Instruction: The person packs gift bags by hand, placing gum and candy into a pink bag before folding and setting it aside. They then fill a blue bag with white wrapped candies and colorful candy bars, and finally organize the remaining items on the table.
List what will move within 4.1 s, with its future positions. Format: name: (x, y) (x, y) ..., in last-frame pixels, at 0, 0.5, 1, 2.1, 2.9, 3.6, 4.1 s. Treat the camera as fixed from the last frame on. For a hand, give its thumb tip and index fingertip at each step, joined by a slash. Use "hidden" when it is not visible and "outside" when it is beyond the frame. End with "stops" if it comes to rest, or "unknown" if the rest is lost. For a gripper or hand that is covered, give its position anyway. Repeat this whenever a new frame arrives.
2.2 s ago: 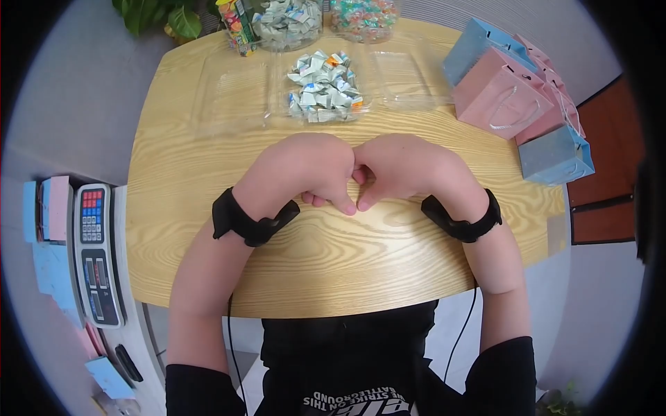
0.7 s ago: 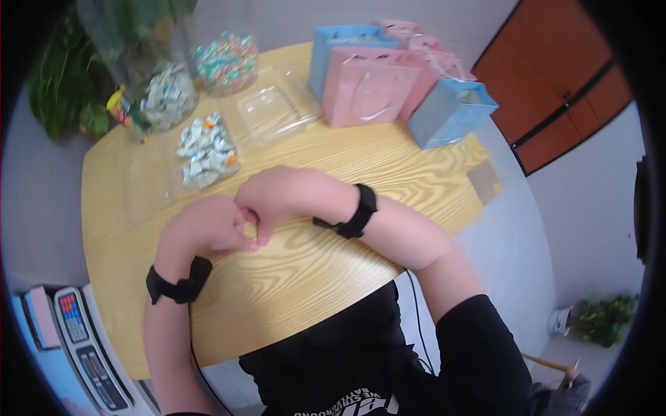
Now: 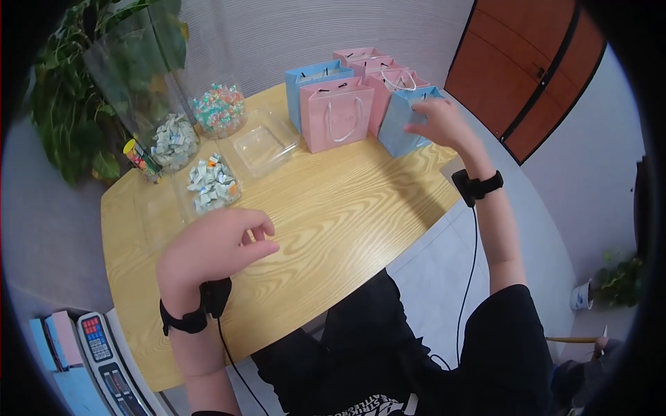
blue paper gift bag: (408, 123) (331, 189) (249, 200) (226, 113) (237, 113) (229, 132) (221, 143)
left hand: (269, 248)/(260, 240) (277, 228)/(262, 218) (190, 201)/(189, 215) (136, 150)/(149, 160) (208, 212)/(175, 180) stops
right hand: (414, 123)/(418, 114) (335, 228)/(316, 228) (276, 217)/(271, 197) (227, 76)/(200, 84) (233, 83)/(235, 82) (215, 103)/(217, 92) (198, 116)/(211, 89)

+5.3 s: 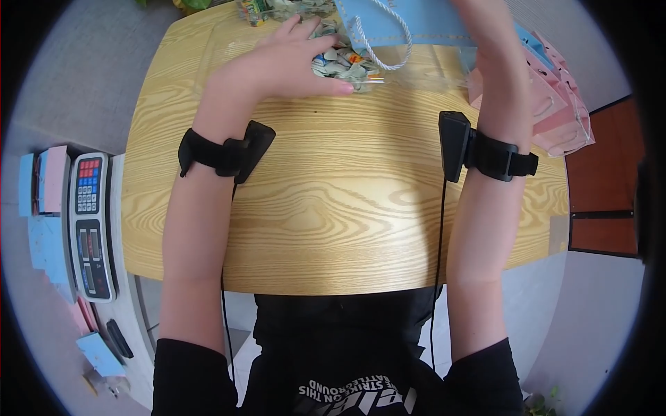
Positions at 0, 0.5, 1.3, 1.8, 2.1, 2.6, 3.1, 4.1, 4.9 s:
blue paper gift bag: (406, 21) (377, 28) (413, 23) (413, 24) (419, 22) (399, 25) (408, 17) (461, 2) outside
left hand: (347, 89)/(332, 43) (334, 93)/(317, 58) (344, 52)/(318, 19) (343, 71)/(335, 19) (331, 63)/(322, 14) (333, 64)/(331, 12) (335, 68)/(321, 18) (329, 84)/(321, 28) (337, 95)/(319, 42)

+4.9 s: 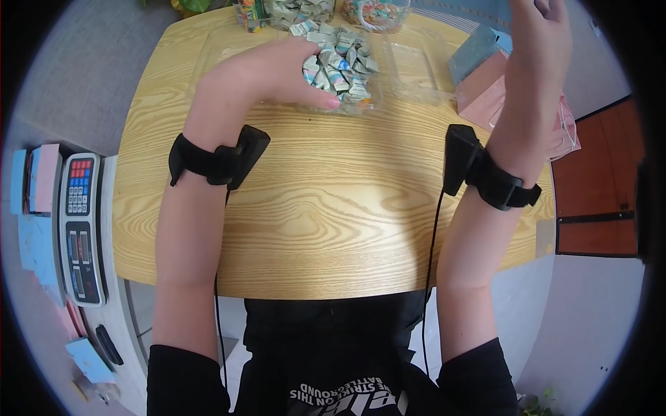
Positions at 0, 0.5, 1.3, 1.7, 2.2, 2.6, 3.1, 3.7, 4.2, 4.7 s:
blue paper gift bag: (466, 10) (453, 16) outside outside outside outside outside (141, 26) (181, 46) (186, 38)
left hand: (331, 104)/(315, 51) (354, 82)/(334, 32) (383, 24)/outside outside outside outside unknown

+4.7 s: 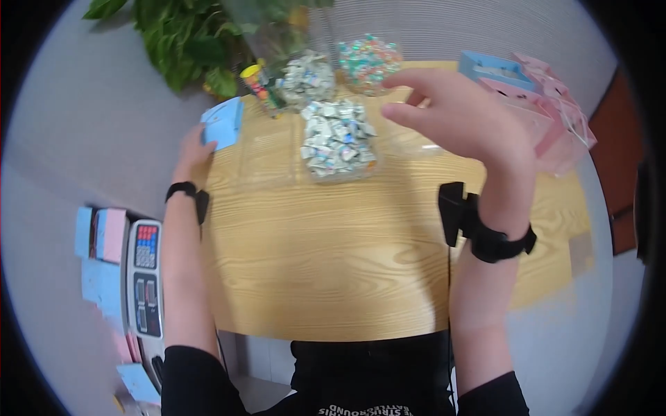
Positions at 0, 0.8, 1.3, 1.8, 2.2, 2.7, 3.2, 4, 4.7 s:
pink paper gift bag: (533, 125) (533, 125) (503, 139) (485, 145) (479, 143) (458, 155) (190, 283) (278, 73) (320, 85)
left hand: (213, 142)/(203, 123) (420, 144)/(417, 119) (389, 176)/(405, 136) (365, 184)/(387, 144) (341, 177)/(362, 135) (445, 156)/(447, 67) (422, 159)/(413, 97) (341, 85)/(320, 61) (276, 30)/(224, 12)
right hand: (392, 105)/(396, 82) (514, 103)/(523, 106) (504, 113)/(506, 105) (494, 113)/(499, 103) (495, 117)/(499, 107) (538, 111)/(534, 94) (477, 107)/(479, 90) outside (402, 4)/(328, 7)

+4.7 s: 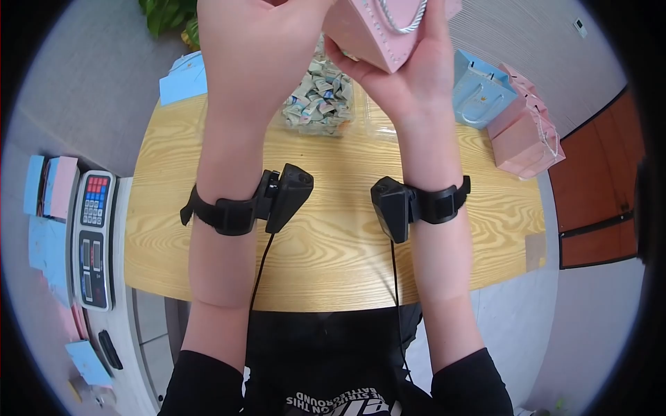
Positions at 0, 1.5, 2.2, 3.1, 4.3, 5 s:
pink paper gift bag: (387, 26) (326, 28) (293, 55) (286, 57) (245, 71) (254, 67)
left hand: outside (213, 101)/(205, 108) (209, 102)/(206, 107) (211, 102)/(209, 106) (215, 101)/(207, 103) (243, 101)/(243, 83)
right hand: outside outside/(353, 2) (309, 13)/(307, 11) (296, 13)/(306, 10) (230, 36)/outside (242, 19)/outside

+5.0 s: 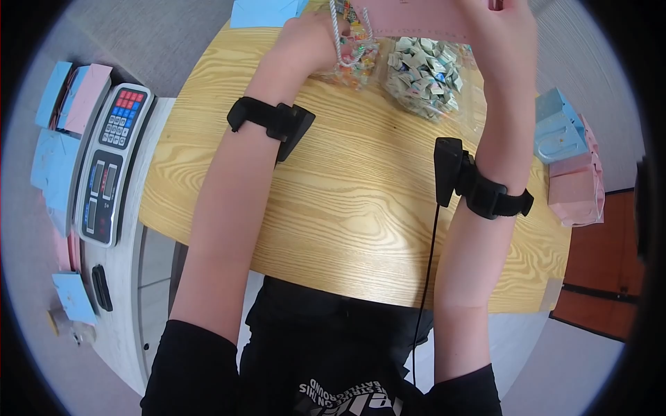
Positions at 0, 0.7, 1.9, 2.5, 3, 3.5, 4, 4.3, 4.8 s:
pink paper gift bag: (416, 18) (444, 27) (408, 32) outside outside outside outside outside outside
left hand: (339, 48)/(344, 30) (348, 80)/(344, 73) outside outside outside unknown

